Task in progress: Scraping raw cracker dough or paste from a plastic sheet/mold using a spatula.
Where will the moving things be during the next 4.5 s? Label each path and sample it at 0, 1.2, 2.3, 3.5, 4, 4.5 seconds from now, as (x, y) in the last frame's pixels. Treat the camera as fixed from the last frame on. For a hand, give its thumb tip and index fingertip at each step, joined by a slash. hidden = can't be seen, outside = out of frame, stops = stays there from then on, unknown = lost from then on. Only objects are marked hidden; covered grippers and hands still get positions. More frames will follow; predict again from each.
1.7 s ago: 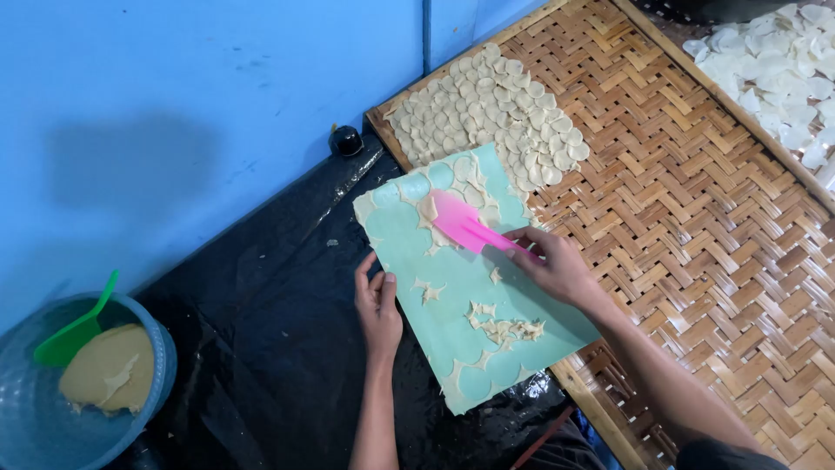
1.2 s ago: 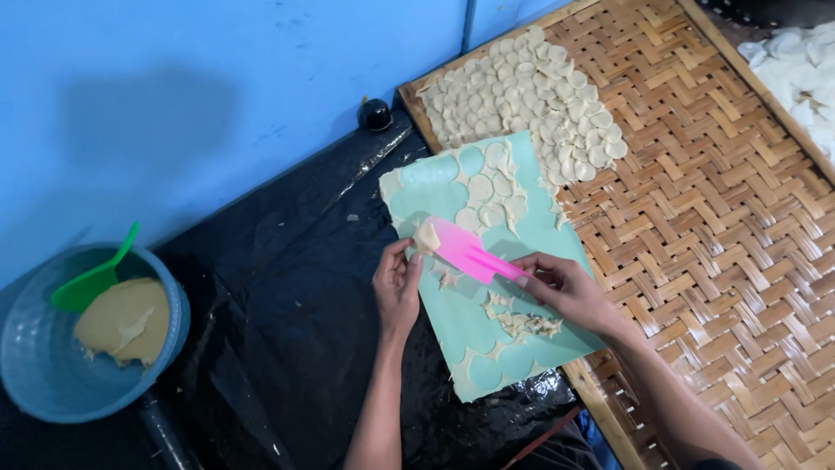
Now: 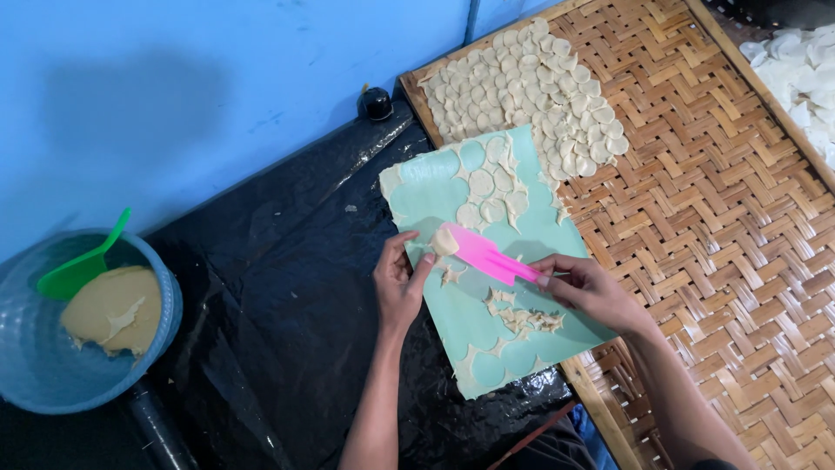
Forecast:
pink plastic spatula: (491, 258) (596, 101) (590, 35) (526, 233) (514, 231) (516, 221)
round dough piece: (445, 242) (573, 60) (566, 23) hidden hidden hidden
left hand: (428, 255)/(418, 232) (423, 254)/(429, 248) (423, 256)/(425, 252) (406, 246)/(384, 214) (405, 247)/(386, 215) (410, 248)/(409, 221)
right hand: (543, 285)/(527, 275) (616, 155)/(618, 136) (629, 52)/(619, 40) (572, 269)/(567, 251) (567, 263)/(559, 244) (567, 259)/(556, 244)

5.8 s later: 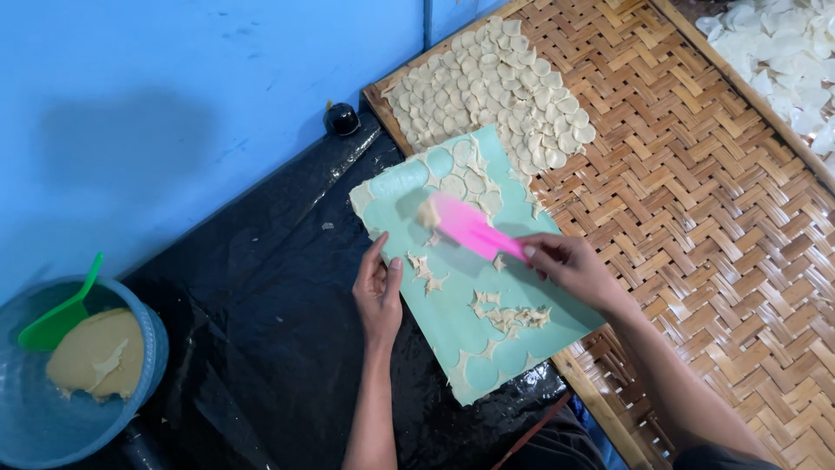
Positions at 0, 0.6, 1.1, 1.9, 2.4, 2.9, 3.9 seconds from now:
pink plastic spatula: (478, 231) (539, 28) (544, 22) (504, 166) (550, 220) (536, 221) (525, 225)
round dough piece: (429, 213) (512, 3) (520, 6) stops
left hand: (397, 260)/(387, 235) (390, 261)/(375, 230) (393, 261)/(378, 231) (381, 260)/(366, 233) (383, 259)/(376, 236) (381, 261)/(377, 238) (383, 261)/(361, 230)
right hand: (529, 257)/(516, 248) (573, 56)/(569, 42) (580, 45)/(571, 29) (549, 200)/(548, 179) (587, 254)/(588, 236) (579, 250)/(579, 233) (573, 264)/(562, 249)

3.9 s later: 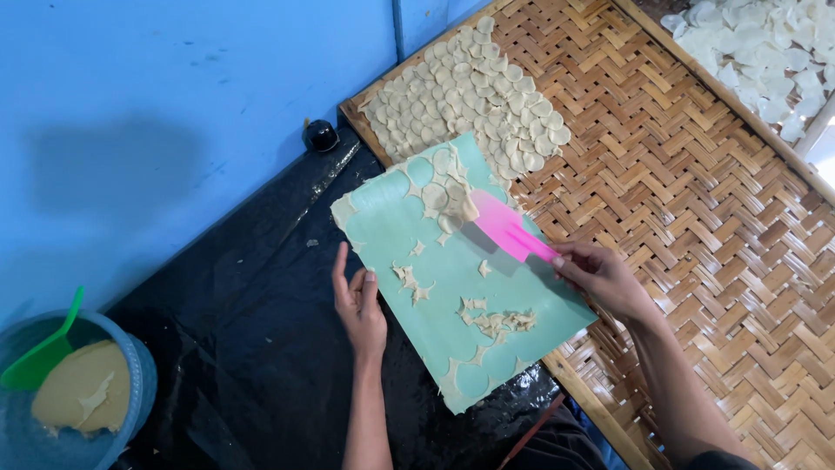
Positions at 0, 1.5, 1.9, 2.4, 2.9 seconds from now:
pink plastic spatula: (509, 228) (535, 60) (518, 49) (533, 38) (487, 177)
round dough piece: (463, 208) (505, 37) (488, 31) stops
left hand: (370, 274)/(346, 245) (396, 275)/(396, 269) (391, 275)/(395, 269) (395, 274)/(396, 268) (398, 275)/(395, 272)
right hand: (559, 264)/(547, 250) (570, 98)/(566, 85) (549, 68)/(544, 61) (567, 60)/(565, 50) (518, 215)/(523, 194)

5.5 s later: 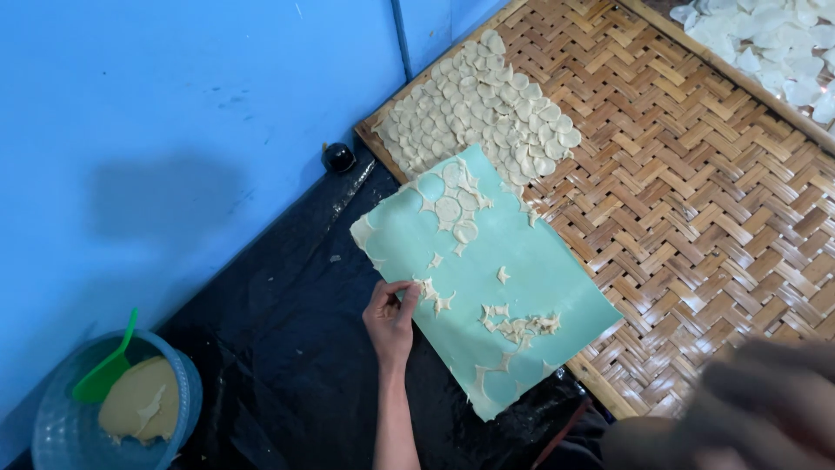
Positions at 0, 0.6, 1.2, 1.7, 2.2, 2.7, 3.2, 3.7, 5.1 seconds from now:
pink plastic spatula: hidden (532, 188) (502, 199) (518, 247) (511, 246) (506, 233) (493, 223) (512, 225) (505, 221)
round dough piece: (466, 231) (466, 231) (466, 231) (466, 231) (466, 231) (466, 231) (466, 231) (466, 231) (458, 209)
left hand: (415, 289)/(413, 286) (408, 286)/(411, 283) (408, 290)/(403, 286) (400, 289)/(404, 292) (400, 290)/(404, 292) (402, 291)/(406, 293) (402, 291)/(405, 294) (401, 290)/(406, 293) (408, 295)/(396, 269)
right hand: outside/(832, 441) (529, 248)/(525, 274) (533, 240)/(545, 246) (561, 270)/(558, 256) (554, 265)/(552, 251) (554, 256)/(545, 236) (548, 233)/(530, 216) (565, 231)/(555, 215) (555, 240)/(558, 252)

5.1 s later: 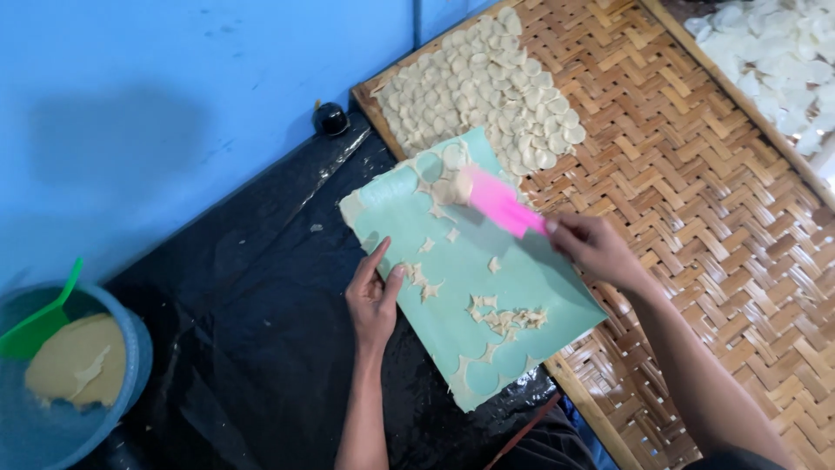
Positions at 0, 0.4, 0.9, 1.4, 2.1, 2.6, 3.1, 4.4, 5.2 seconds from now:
pink plastic spatula: (502, 205) (550, 62) (552, 54) (537, 100) (499, 203) (494, 206) (481, 208) stops
round dough piece: (459, 187) (521, 31) (523, 33) (525, 31) hidden hidden hidden hidden hidden
left hand: (399, 269)/(389, 240) (395, 268)/(385, 240) (396, 268)/(382, 237) (375, 261)/(332, 235) (371, 259)/(371, 237) (369, 259)/(367, 235) (369, 259)/(366, 237) (371, 258)/(367, 233) (380, 260)/(359, 228)
right hand: (551, 230)/(551, 243) (582, 94)/(576, 90) (581, 78)/(580, 73) (579, 141)/(574, 124) (547, 238)/(537, 217) (541, 239)/(531, 222) (529, 239)/(520, 222) (520, 241)/(510, 231) (526, 240)/(520, 227)

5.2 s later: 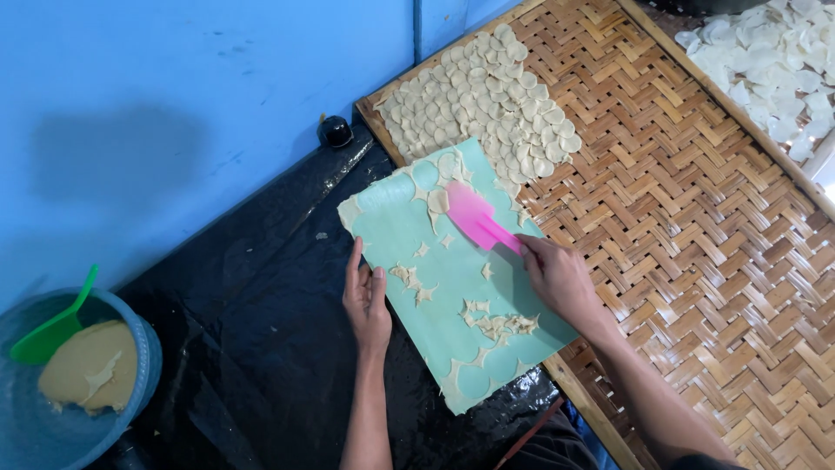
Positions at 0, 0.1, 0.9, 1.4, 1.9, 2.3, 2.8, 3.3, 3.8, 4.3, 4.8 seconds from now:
pink plastic spatula: (480, 221) (476, 223) (454, 262) (462, 259) (424, 228) (386, 222) (398, 212) (407, 202) (399, 213) (424, 189) (483, 90)
round dough piece: (438, 201) (435, 202) (405, 241) (407, 247) (403, 257) (408, 260) (421, 255) (418, 254) (417, 261) (442, 238) hidden
left hand: (380, 270)/(358, 239) (379, 271)/(359, 240) (398, 271)/(385, 250) (406, 261)/(396, 260) (401, 262)/(395, 256) (406, 266)/(400, 260) (406, 273)/(397, 248) (405, 269)/(399, 263) (406, 267)/(404, 261) (402, 268)/(397, 262) (397, 272)/(396, 267)
right hand: (523, 249)/(517, 236) (519, 250)/(513, 240) (504, 284)/(495, 296) (512, 286)/(501, 298) (434, 287)/(449, 271) (419, 258)/(426, 247) (431, 250)/(432, 244) (427, 247)/(431, 245) (421, 256)/(424, 253) (444, 234)/(449, 232) (510, 128)/(518, 125)

